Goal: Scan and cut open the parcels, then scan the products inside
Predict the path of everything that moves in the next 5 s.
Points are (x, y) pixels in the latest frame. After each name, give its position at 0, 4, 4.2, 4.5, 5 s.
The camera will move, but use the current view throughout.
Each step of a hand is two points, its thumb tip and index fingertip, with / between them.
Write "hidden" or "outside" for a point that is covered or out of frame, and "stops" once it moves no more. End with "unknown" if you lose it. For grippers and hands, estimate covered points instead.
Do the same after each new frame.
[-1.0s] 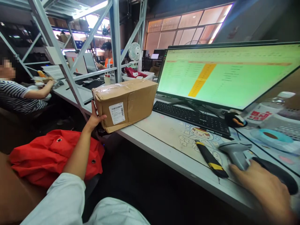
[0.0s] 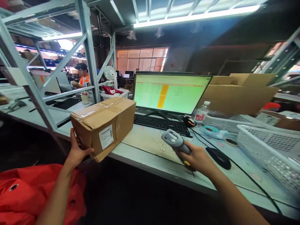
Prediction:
gray handheld barcode scanner: (177, 143) (203, 156) stops
right hand: (177, 150)/(176, 146) (216, 157)/(214, 153) (216, 157)/(214, 153) (215, 156)/(214, 153) (214, 154)/(212, 150)

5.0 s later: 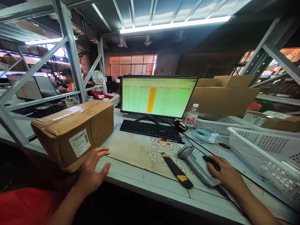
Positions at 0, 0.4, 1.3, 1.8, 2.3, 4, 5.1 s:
left hand: (106, 162)/(108, 155) (130, 127)/(130, 126) (133, 129)/(130, 125) (134, 131)/(131, 126) (134, 131)/(131, 126) (146, 148)/(155, 172) (133, 131)/(130, 126)

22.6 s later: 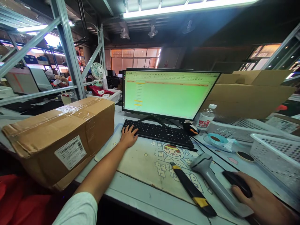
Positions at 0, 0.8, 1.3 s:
left hand: (137, 136)/(137, 129) (136, 134)/(137, 128) (161, 138)/(158, 131)

